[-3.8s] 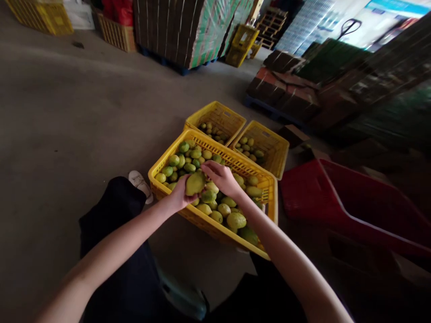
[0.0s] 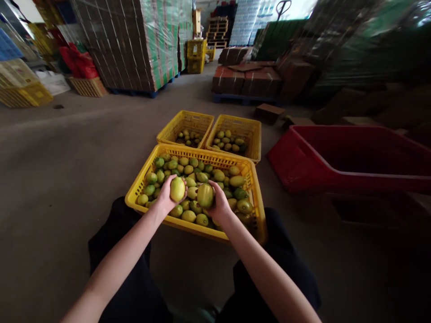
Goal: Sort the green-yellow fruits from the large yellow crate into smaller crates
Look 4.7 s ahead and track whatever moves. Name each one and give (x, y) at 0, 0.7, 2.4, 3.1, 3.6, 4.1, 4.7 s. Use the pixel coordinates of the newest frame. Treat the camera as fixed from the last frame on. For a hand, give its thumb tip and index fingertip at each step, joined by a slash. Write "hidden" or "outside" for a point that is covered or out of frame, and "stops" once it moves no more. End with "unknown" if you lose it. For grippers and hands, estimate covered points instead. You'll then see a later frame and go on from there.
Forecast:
smooth yellow oval fruit: (177, 189) (179, 185) hidden hidden (190, 190) (198, 195) (184, 229)
ridged green-yellow fruit: (205, 196) (201, 191) (198, 184) (203, 186) (205, 189) (214, 198) (201, 233)
right hand: (207, 180)/(201, 185) (200, 179)/(199, 184) (206, 181)/(203, 179) (207, 181)/(198, 181) (198, 186)/(198, 184) (205, 195)/(209, 195) (192, 227)/(197, 232)

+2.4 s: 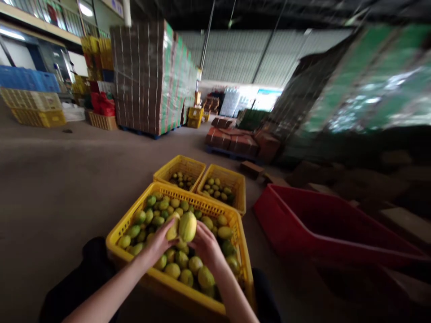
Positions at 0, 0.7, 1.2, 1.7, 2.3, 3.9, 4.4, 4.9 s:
smooth yellow oval fruit: hidden hidden (177, 233) (185, 240) (166, 281) hidden (168, 216) (168, 221)
ridged green-yellow fruit: (187, 227) (191, 230) (193, 235) (200, 245) (184, 287) (183, 225) (198, 225) (200, 228)
right hand: (196, 225)/(192, 223) (195, 226)/(187, 224) (187, 229)/(186, 228) (192, 240)/(196, 241) (176, 277)/(180, 286) (185, 220)/(186, 221) (200, 217)/(196, 221) (204, 216)/(198, 214)

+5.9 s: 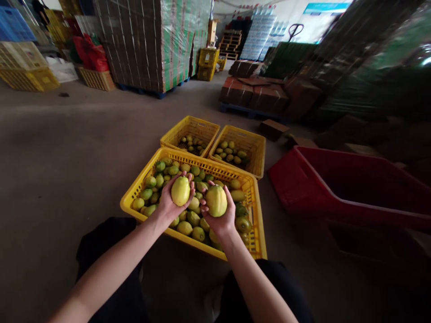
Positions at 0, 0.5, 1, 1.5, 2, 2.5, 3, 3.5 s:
smooth yellow oval fruit: (181, 190) (187, 194) (186, 196) (186, 195) (172, 190) (182, 201) (179, 188) (178, 184)
ridged green-yellow fruit: (216, 200) (206, 198) (206, 200) (213, 199) (215, 193) (200, 206) (208, 198) (214, 191)
left hand: (180, 177)/(185, 170) (182, 181)/(188, 173) (184, 181)/(185, 177) (182, 185)/(188, 178) (173, 174)/(177, 174) (176, 184)/(177, 187) (177, 176)/(182, 169) (174, 173)/(182, 166)
right hand: (219, 184)/(210, 182) (212, 185)/(209, 181) (212, 186)/(211, 184) (216, 186)/(211, 186) (225, 173)/(213, 179) (208, 193)/(207, 196) unknown

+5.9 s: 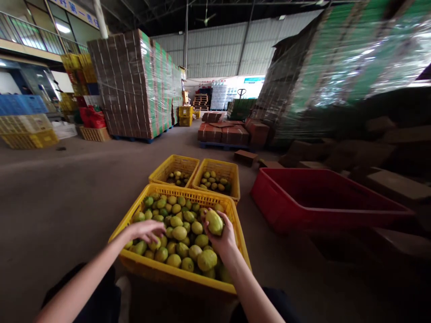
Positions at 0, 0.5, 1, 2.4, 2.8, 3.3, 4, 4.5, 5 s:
plump yellow-green fruit: hidden hidden hidden (155, 228) (143, 214) (139, 211) (157, 211) (163, 221) (169, 226)
small green-yellow fruit: hidden hidden hidden hidden hidden hidden (193, 201) (186, 225) (187, 223)

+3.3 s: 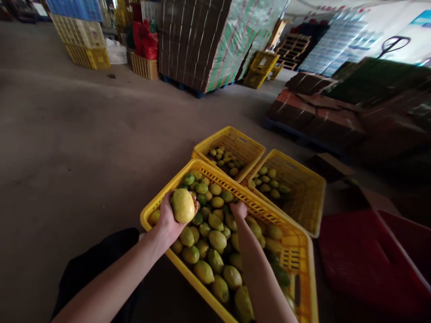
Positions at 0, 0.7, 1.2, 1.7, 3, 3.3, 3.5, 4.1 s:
plump yellow-green fruit: (183, 205) (209, 223) (224, 261) (227, 264) (218, 237) (219, 244) (225, 252) (233, 275)
small green-yellow fruit: hidden (277, 242) (274, 310) (272, 300) (245, 257) (241, 251) (235, 246) (220, 234)
left hand: (175, 191)/(185, 187) (206, 202)/(216, 205) (230, 238)/(232, 243) (237, 241)/(241, 241) (217, 220)/(227, 224) (217, 220)/(233, 225) (226, 227)/(236, 225) (220, 208)/(225, 221)
right hand: (230, 202)/(233, 202) (285, 237)/(272, 230) (288, 287)/(268, 284) (281, 279)/(267, 278) (247, 243)/(244, 244) (246, 245)/(240, 230) (209, 258)/(227, 231) (217, 272)/(237, 252)

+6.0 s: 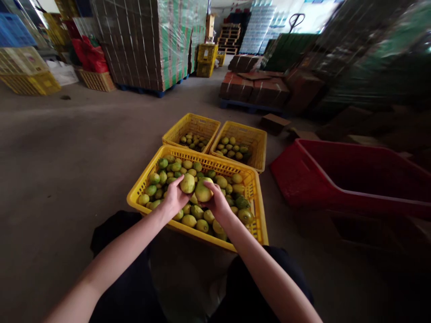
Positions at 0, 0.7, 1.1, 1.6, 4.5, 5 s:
plump yellow-green fruit: (204, 189) (210, 189) (211, 192) (207, 196) hidden (239, 154)
small green-yellow fruit: (187, 184) (185, 182) (184, 185) (189, 193) hidden hidden
left hand: (185, 175)/(190, 172) (180, 175)/(188, 175) (180, 176)/(187, 175) (187, 179)/(193, 189) (161, 204)/(164, 204) (159, 212)/(161, 207)
right hand: (205, 179)/(206, 183) (219, 172)/(206, 181) (214, 180)/(208, 182) (216, 182)/(206, 190) unknown

